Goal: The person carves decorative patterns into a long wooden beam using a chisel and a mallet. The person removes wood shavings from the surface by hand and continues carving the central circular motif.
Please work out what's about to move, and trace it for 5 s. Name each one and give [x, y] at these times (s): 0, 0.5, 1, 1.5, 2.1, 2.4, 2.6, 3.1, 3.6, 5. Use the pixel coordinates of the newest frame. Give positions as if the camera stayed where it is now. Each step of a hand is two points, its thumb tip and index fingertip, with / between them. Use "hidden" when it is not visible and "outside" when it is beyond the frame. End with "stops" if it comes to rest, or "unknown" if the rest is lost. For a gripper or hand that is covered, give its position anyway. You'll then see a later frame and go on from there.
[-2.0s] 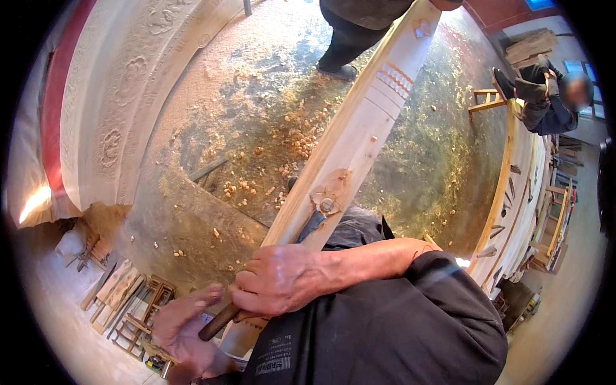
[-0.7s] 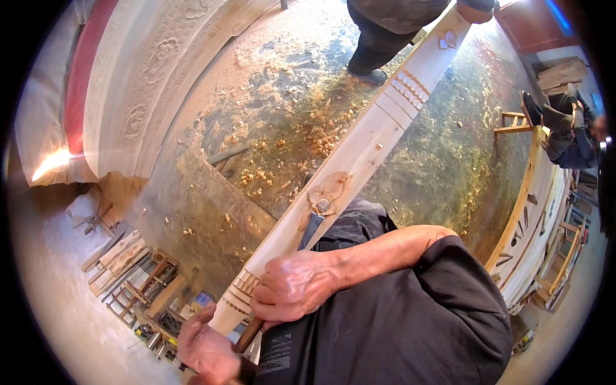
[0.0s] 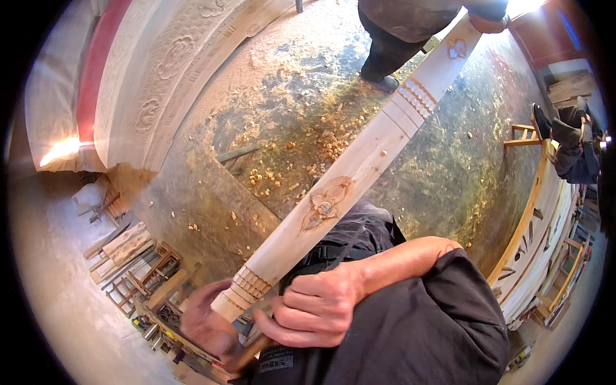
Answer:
wood-handled chisel: [300, 304] [309, 305] [307, 298] [308, 297] [319, 294] [330, 291] [332, 287] [393, 261] [458, 262] [391, 150]
left hand: [228, 321]/[219, 285] [316, 261]/[304, 207] [299, 257]/[323, 237] [317, 254]/[323, 211] [291, 282]/[282, 269] [275, 297]/[258, 287] [271, 303]/[253, 295] [338, 287]/[323, 277] [415, 265]/[424, 233] [405, 156]/[398, 137]
right hand: [285, 320]/[271, 307] [302, 294]/[300, 281] [293, 291]/[294, 278] [293, 291]/[293, 277] [308, 291]/[311, 272] [312, 295]/[326, 270] [317, 291]/[324, 267] [381, 261]/[387, 247] [455, 266]/[460, 255] [428, 132]/[410, 131]

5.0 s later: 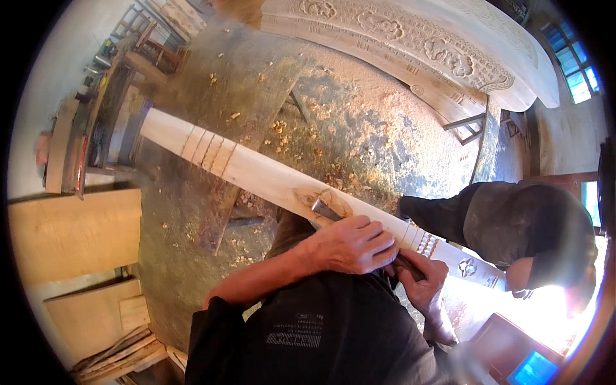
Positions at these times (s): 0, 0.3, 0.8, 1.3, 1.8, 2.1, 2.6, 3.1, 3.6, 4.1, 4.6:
wood-handled chisel: [377, 242] [373, 237] [370, 233] stops
left hand: [378, 255]/[393, 243] [384, 255]/[380, 245] [388, 249]/[383, 236] [400, 240]/[385, 231] [398, 238]/[383, 230] [400, 239]/[386, 229] [397, 238]/[382, 228] [399, 238]/[388, 228] stops
right hand: [401, 266]/[398, 252] [400, 265]/[397, 253] [402, 263]/[396, 253] [396, 264]/[398, 255] [440, 290]/[411, 257] [449, 279]/[419, 251] [460, 276]/[423, 249] [470, 276]/[433, 254] [452, 276]/[415, 251] [447, 273]/[417, 254] [454, 274]/[423, 256]

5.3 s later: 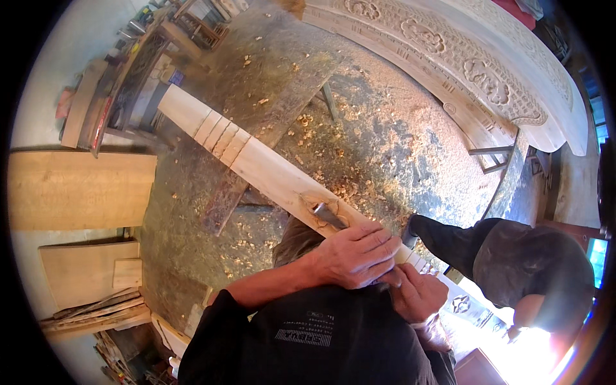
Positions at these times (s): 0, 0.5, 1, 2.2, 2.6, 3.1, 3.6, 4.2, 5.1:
left hand: [387, 273]/[388, 254] [372, 272]/[397, 258] [367, 273]/[386, 257] [366, 275]/[385, 260] [384, 270]/[394, 257] [383, 260]/[395, 244] stops
right hand: [397, 280]/[397, 270] [397, 280]/[398, 268] [391, 279]/[391, 269] [388, 283]/[396, 269] [410, 281]/[406, 272] [410, 266]/[407, 255] [412, 267]/[408, 253] [408, 272]/[403, 256] [494, 270]/[456, 239]

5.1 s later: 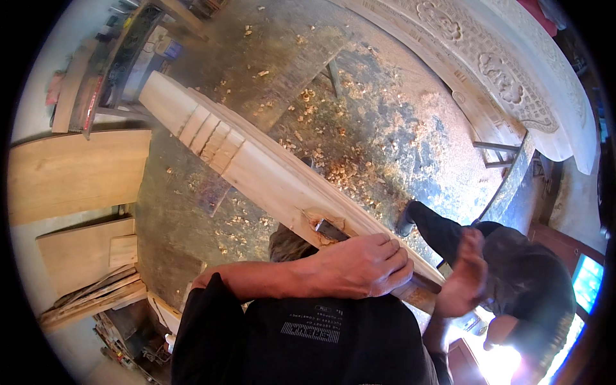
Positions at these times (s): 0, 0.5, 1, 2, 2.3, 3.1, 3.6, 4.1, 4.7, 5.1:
wood-handled chisel: [378, 258] [378, 254] [378, 256] [365, 275] [357, 272] [346, 272] [347, 267] [342, 262] [340, 270] [341, 264]
left hand: [386, 276]/[402, 260] [387, 275]/[401, 258] [386, 277]/[400, 260] [377, 297]/[381, 286] [374, 294]/[374, 286] [366, 296]/[364, 274] [370, 294]/[359, 275] [368, 305]/[350, 279] [369, 307]/[357, 274] [373, 305]/[356, 276]
right hand: [488, 297]/[458, 258] [485, 291]/[453, 254] [489, 294]/[463, 256] [390, 301]/[394, 290] [377, 304]/[376, 292] [360, 306]/[363, 298] [360, 305]/[364, 304] [352, 297]/[363, 300] [363, 308]/[363, 293] [355, 306]/[359, 291]

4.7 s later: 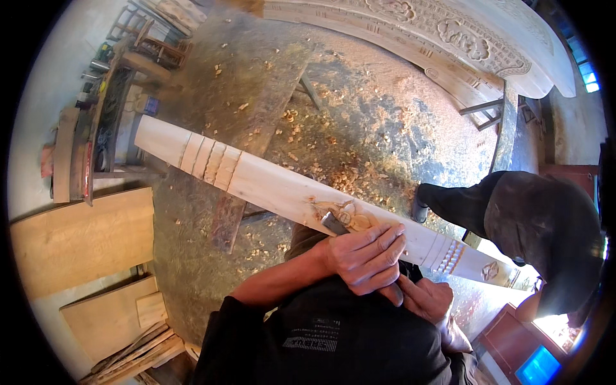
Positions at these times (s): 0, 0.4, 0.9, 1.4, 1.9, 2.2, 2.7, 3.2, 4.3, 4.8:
wood-handled chisel: [366, 260] [365, 254] [363, 259] [364, 259] [365, 254] [362, 255] [364, 258] [364, 255] [404, 234] [399, 234]
left hand: [405, 286]/[383, 256] [408, 283]/[382, 259] [403, 293]/[382, 260] [405, 291]/[382, 260] [407, 279]/[379, 259] [405, 286]/[380, 258] [405, 289]/[384, 258] [407, 277]/[379, 261] [410, 249]/[423, 231] [408, 249]/[420, 229]
right hand: [401, 294]/[396, 277] [392, 295]/[392, 277] [394, 288]/[389, 271] [399, 293]/[396, 279] [393, 290]/[392, 282] [395, 285]/[392, 275] [402, 295]/[398, 280] [396, 289]/[396, 283] [438, 253]/[432, 240] [439, 252]/[433, 239]

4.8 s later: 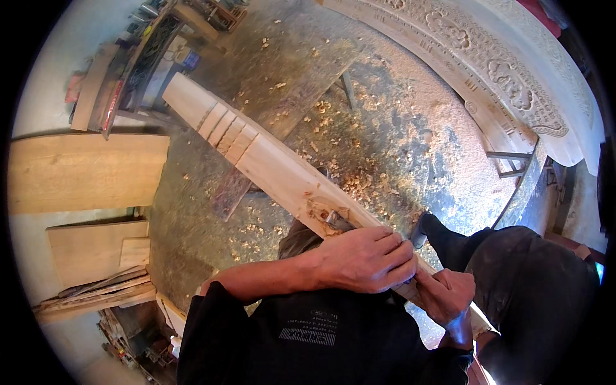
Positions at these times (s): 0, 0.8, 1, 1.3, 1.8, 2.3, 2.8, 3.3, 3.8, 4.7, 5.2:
wood-handled chisel: [385, 254] [379, 255] [378, 254] [376, 253] [378, 253] [384, 255] [382, 257] [387, 254] [381, 261] [494, 268] [481, 286]
left hand: [389, 270]/[406, 256] [392, 271]/[405, 255] [392, 271]/[404, 254] [390, 270]/[401, 254] [391, 272]/[400, 256] [391, 270]/[400, 256] [393, 271]/[398, 256] [394, 273]/[400, 259] [398, 290]/[405, 272] [280, 192]/[268, 166] [296, 220]/[308, 178]
right hand: [418, 283]/[415, 270] [418, 283]/[411, 270] [414, 279]/[412, 270] [410, 276]/[412, 269] [410, 277]/[410, 270] [473, 292]/[454, 260] [502, 289]/[475, 252] [494, 285]/[469, 247] [410, 301]/[435, 280] [455, 277]/[456, 271] [452, 283]/[458, 277]

